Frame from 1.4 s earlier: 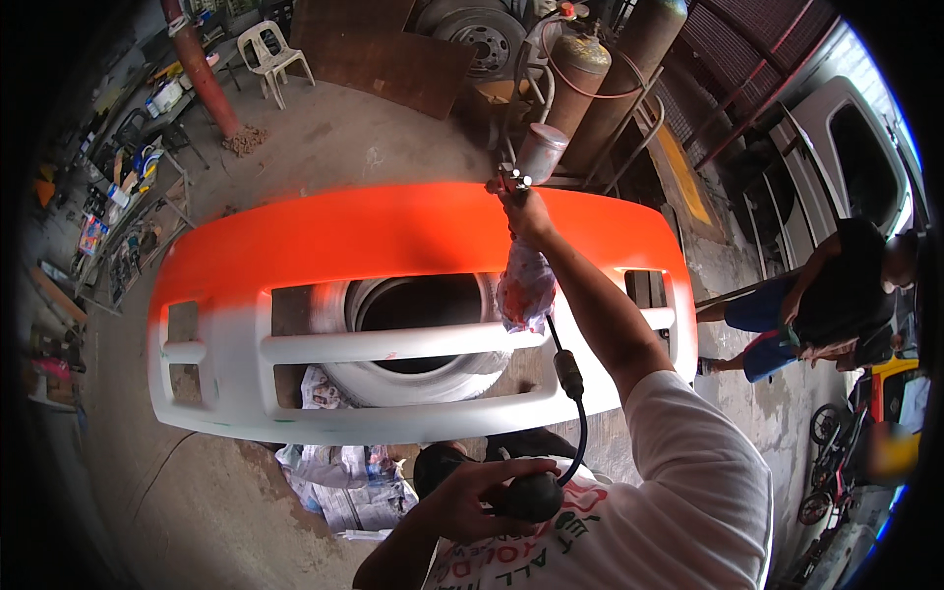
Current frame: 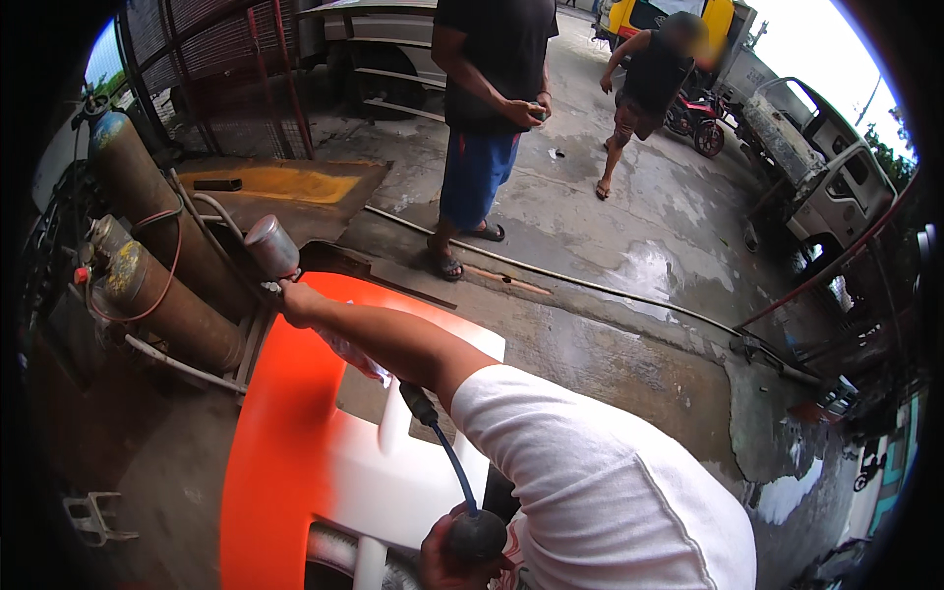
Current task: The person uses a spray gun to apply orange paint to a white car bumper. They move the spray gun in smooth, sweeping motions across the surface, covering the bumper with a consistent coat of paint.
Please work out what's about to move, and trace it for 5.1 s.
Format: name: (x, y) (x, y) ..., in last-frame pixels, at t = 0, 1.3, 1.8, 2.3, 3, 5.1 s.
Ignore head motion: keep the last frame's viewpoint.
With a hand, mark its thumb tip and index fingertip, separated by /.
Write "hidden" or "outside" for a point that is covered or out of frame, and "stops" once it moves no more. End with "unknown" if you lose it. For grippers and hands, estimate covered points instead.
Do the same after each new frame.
metal spray gun with paint cup: (276, 268) outside (184, 561) (207, 410) (304, 228) (423, 228)
blue air hose with black ball filter: (476, 534) outside outside outside (450, 386) (570, 234)
left hand: (504, 562)/(446, 514) outside outside outside/(448, 586) (462, 425)/(434, 387) (574, 239)/(572, 244)
right hand: (281, 306)/(283, 293) outside (204, 582)/(203, 575) (220, 428)/(224, 420) (299, 248)/(304, 241) (444, 234)/(426, 235)

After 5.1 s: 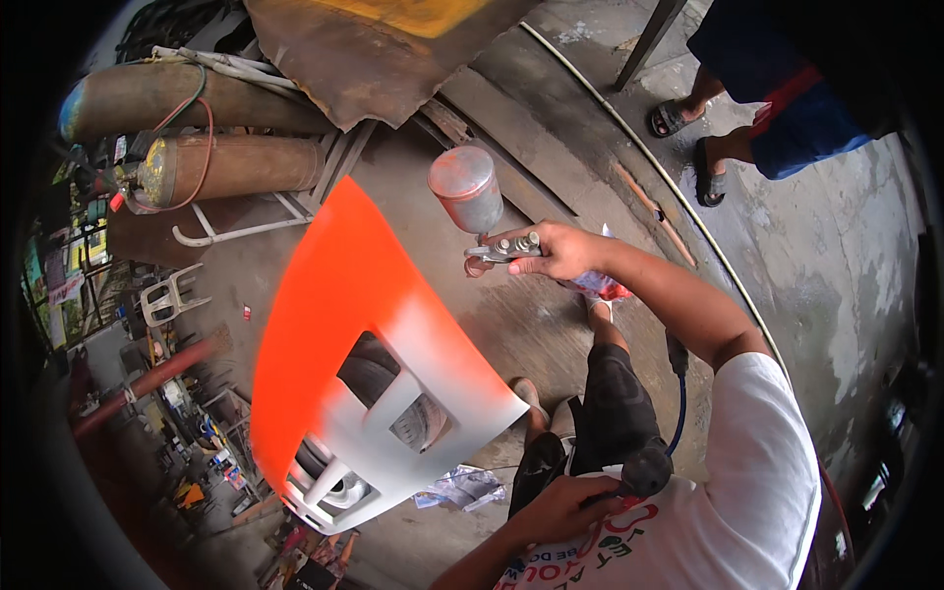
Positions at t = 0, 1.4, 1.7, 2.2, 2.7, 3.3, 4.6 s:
metal spray gun with paint cup: (484, 233) (445, 515) (386, 560) (347, 547) (308, 546) (304, 552) (278, 525)
blue air hose with black ball filter: (647, 469) outside outside outside outside (377, 552) (299, 541)
left hand: (617, 505)/(625, 488) outside outside outside outside (366, 560)/(374, 558) (272, 525)/(280, 529)
right hand: (510, 272)/(487, 245) (454, 526)/(445, 506) (396, 563)/(396, 552) (358, 552)/(347, 544) (318, 552)/(312, 544) (308, 554)/(304, 549) (281, 525)/(278, 521)

